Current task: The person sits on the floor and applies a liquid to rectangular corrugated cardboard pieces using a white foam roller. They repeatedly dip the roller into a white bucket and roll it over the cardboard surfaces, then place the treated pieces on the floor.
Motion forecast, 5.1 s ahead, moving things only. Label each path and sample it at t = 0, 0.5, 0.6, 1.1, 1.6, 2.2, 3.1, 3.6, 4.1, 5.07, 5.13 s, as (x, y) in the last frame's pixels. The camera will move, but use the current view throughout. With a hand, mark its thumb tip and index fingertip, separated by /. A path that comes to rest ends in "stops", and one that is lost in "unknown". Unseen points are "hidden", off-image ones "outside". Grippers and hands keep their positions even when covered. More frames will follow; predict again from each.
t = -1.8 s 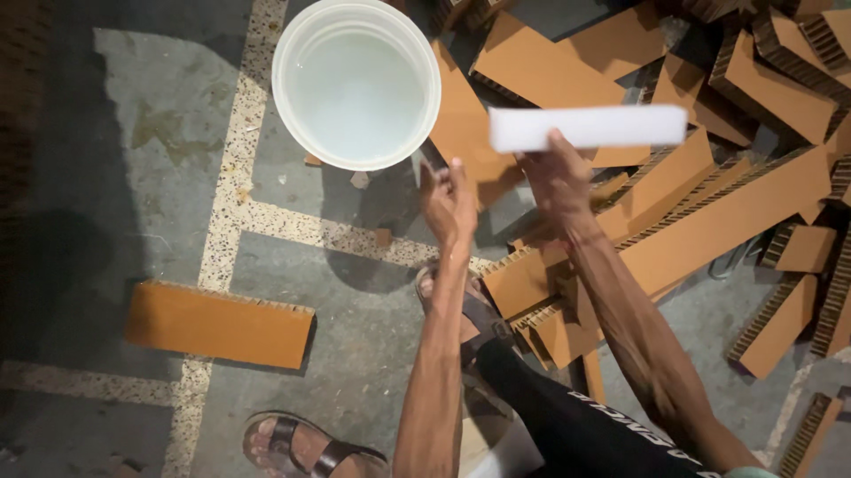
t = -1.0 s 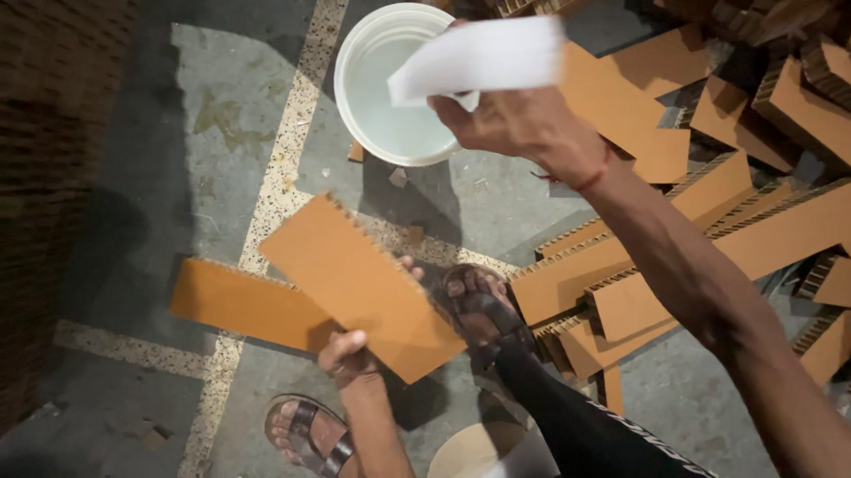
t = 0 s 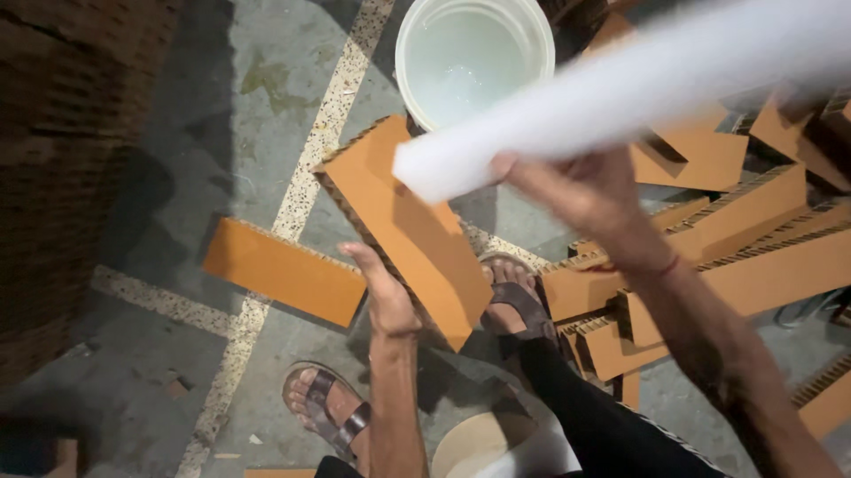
white foam block: (625, 96) (617, 247) (618, 290) (635, 192) (614, 311) (587, 172) (552, 228) (570, 246) (564, 311) (562, 318) (563, 306)
brown honeycomb cardboard piece: (406, 232) (431, 255) (432, 254) (429, 261) (395, 250) (408, 257) (386, 237) (372, 238) (361, 245) (341, 244) (337, 246)
left hand: (343, 253)/(410, 217) (378, 255)/(437, 243) (380, 254)/(436, 244) (379, 274)/(436, 252) (342, 267)/(397, 234) (357, 262)/(412, 241) (325, 234)/(402, 224) (305, 242)/(362, 204) (303, 249)/(355, 213) (278, 262)/(317, 214) (272, 263)/(308, 212)
right hand: (502, 175)/(495, 144) (476, 252)/(468, 229) (471, 274)/(460, 240) (515, 201)/(517, 169) (538, 328)/(508, 298) (478, 206)/(474, 174) (463, 263)/(441, 230) (472, 259)/(444, 231) (471, 314)/(446, 297) (491, 335)/(457, 302) (510, 352)/(469, 314)

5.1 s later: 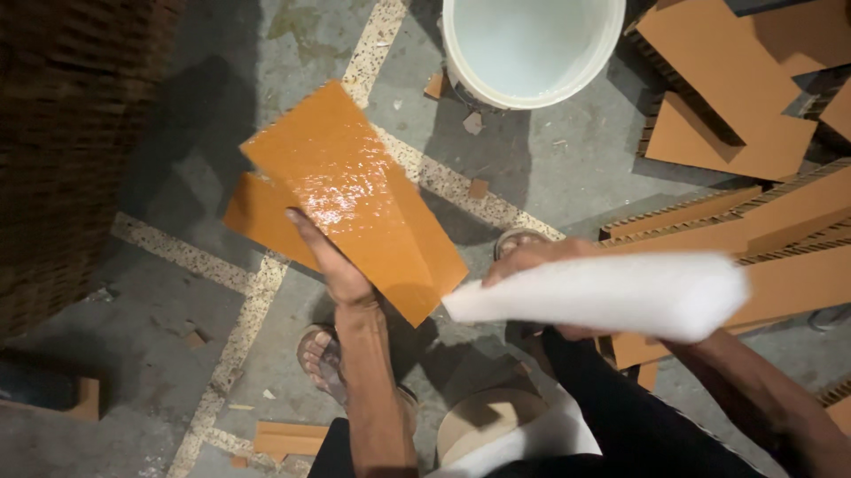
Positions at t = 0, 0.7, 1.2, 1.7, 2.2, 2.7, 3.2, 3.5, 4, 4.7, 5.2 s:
white foam block: (598, 293) (553, 1) (569, 84) (633, 285) (604, 178) (622, 249) (627, 267) (630, 193) (623, 206) (605, 227) (745, 186)
brown honeycomb cardboard piece: (355, 203) (391, 198) (386, 181) (367, 179) (367, 193) (360, 196) (351, 189) (358, 190) (333, 185) (313, 184) (340, 109)
left hand: (287, 216)/(327, 164) (301, 222)/(350, 174) (301, 213)/(336, 161) (290, 216)/(326, 160) (295, 220)/(335, 163) (304, 215)/(343, 159) (291, 223)/(327, 171) (283, 216)/(320, 164) (258, 229)/(299, 168) (263, 265)/(250, 214) (255, 178)/(264, 153)
right hand: (533, 335)/(494, 291) outside (587, 49)/(585, 59) (501, 257)/(478, 237) (480, 204)/(456, 170) (514, 286)/(477, 251) (502, 277)/(479, 259) (529, 235)/(509, 220) (502, 255)/(475, 222) (502, 265)/(484, 241) (699, 205)/(684, 190)

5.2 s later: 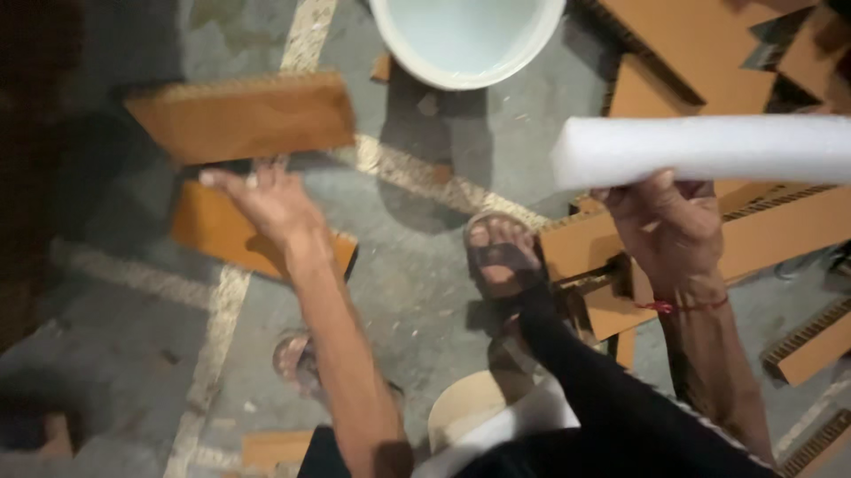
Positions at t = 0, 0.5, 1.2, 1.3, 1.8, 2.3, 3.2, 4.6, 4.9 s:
white foam block: (702, 150) (749, 143) (713, 149) (713, 164) (708, 159) (787, 178) outside (639, 111) (624, 139)
brown honeycomb cardboard piece: (243, 117) (235, 42) (206, 63) stops
brown honeycomb cardboard piece: (592, 242) (592, 242) (592, 242) (592, 242) (592, 242) (592, 242) (565, 193) (401, 187) (414, 219)
left hand: (199, 190)/(211, 161) (320, 82)/(222, 16) outside (161, 28)/outside (182, 71)/(84, 24) (392, 151)/(362, 123) (521, 244)/(524, 191) (359, 219)/(413, 189) (375, 230)/(437, 217)
right hand: (656, 174)/(641, 160) (736, 161)/(723, 156) (703, 175)/(692, 177) (706, 172)/(694, 175) (703, 181)/(693, 182) (746, 185)/(742, 169) (787, 110)/(839, 82) (512, 160)/(525, 105) (477, 149)/(484, 104)

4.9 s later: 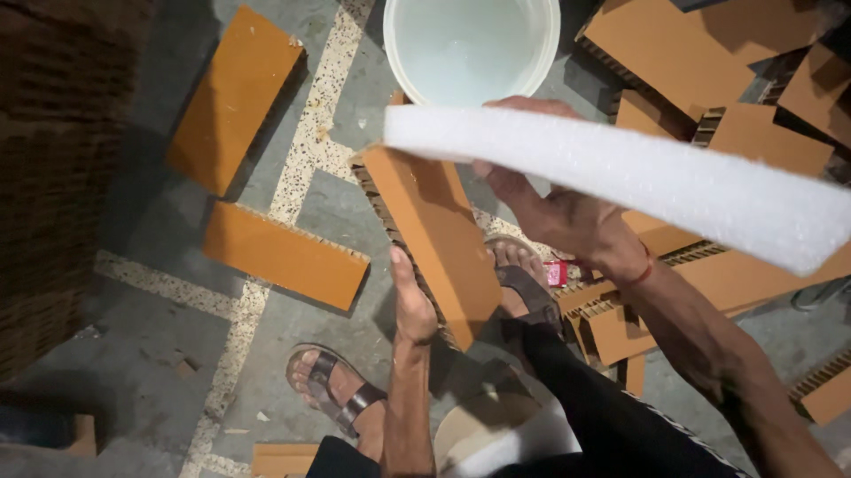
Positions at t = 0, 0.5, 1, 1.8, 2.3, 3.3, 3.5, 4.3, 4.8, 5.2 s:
white foam block: (618, 169) (617, 306) (649, 171) (594, 167) (611, 305) (600, 191) (590, 151) (617, 282) (598, 297) (590, 282)
brown honeycomb cardboard piece: (428, 242) (432, 235) (437, 239) (412, 221) (369, 208) (372, 226) (369, 222) (297, 214) (309, 210) (337, 196)
left hand: (392, 253)/(451, 243) (395, 259)/(443, 242) (401, 259)/(458, 245) (365, 246)/(413, 216) (327, 234)/(380, 197) (328, 246)/(377, 210) (327, 250)/(372, 215) (307, 281)/(301, 237) (296, 277)/(307, 230) (323, 258)/(336, 214)
right hand: (485, 178)/(490, 138) (514, 251)/(504, 225) (524, 178)/(536, 135) (482, 193)/(471, 158) (484, 316)/(462, 289) (481, 245)/(450, 211) (465, 190)/(426, 152) (500, 291)/(504, 256) (534, 301)/(477, 311) (477, 283)/(465, 253)

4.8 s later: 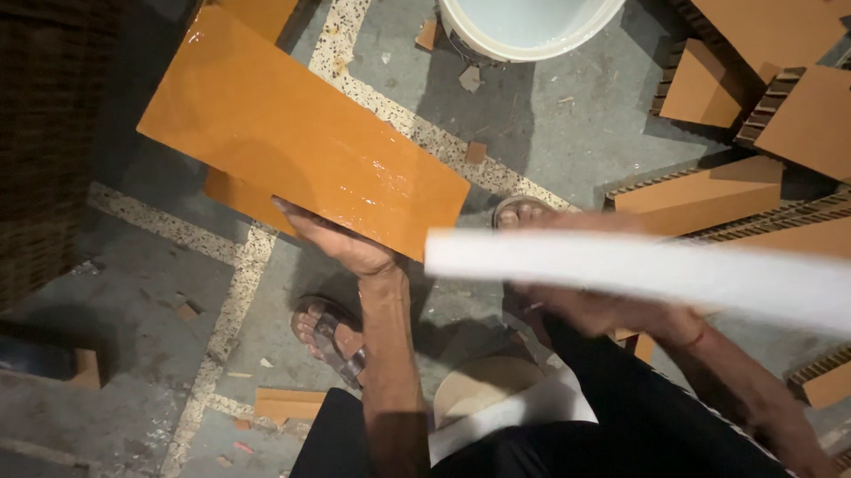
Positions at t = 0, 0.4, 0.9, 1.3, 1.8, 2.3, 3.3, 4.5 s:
white foam block: (638, 270) (627, 251) (640, 216) (635, 327) (641, 193) (657, 281) (640, 285) outside
brown honeycomb cardboard piece: (303, 135) (339, 120) (365, 134) (370, 138) (347, 142) (282, 142) (269, 138) (217, 244)
left hand: (286, 213)/(299, 160) (318, 195)/(334, 144) (332, 183)/(373, 133) (329, 188)/(371, 145) (332, 199)/(342, 161) (259, 216)/(321, 125) (269, 236)/(261, 167) (427, 207)/(423, 176)
right hand: (561, 267)/(493, 272) (494, 239)/(485, 204) (528, 221)/(508, 176) (522, 306)/(490, 275) (503, 176)/(480, 145) (548, 299)/(515, 269) (502, 271)/(494, 243) (816, 159)/(837, 151)

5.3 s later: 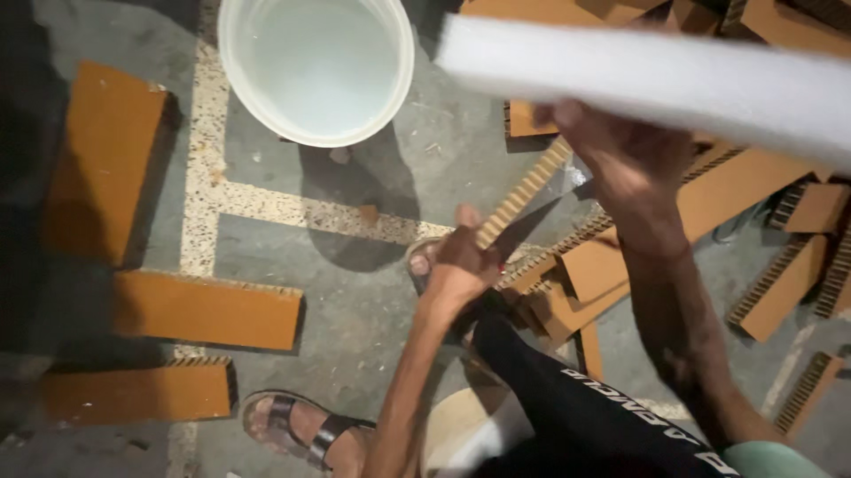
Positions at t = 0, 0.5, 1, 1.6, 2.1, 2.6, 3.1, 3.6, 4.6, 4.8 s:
white foam block: (645, 82) (314, 27) (366, 65) (432, 113) (430, 210) (442, 297) (465, 217) (473, 371) (407, 158) (429, 188)
brown honeycomb cardboard piece: (528, 193) (401, 231) (369, 241) (307, 257) (319, 277) (323, 268) (309, 284) (253, 276) (246, 290) (248, 285)
left hand: (498, 258)/(478, 225) (379, 290)/(382, 266) (373, 310)/(405, 256) (283, 301)/(345, 261) (304, 301)/(347, 273) (311, 305)/(341, 276) (300, 317)/(341, 287) (260, 322)/(304, 280) (248, 320)/(302, 277) (250, 321)/(293, 287)
right hand: (551, 114)/(573, 80) (323, 45)/(329, 3) unknown

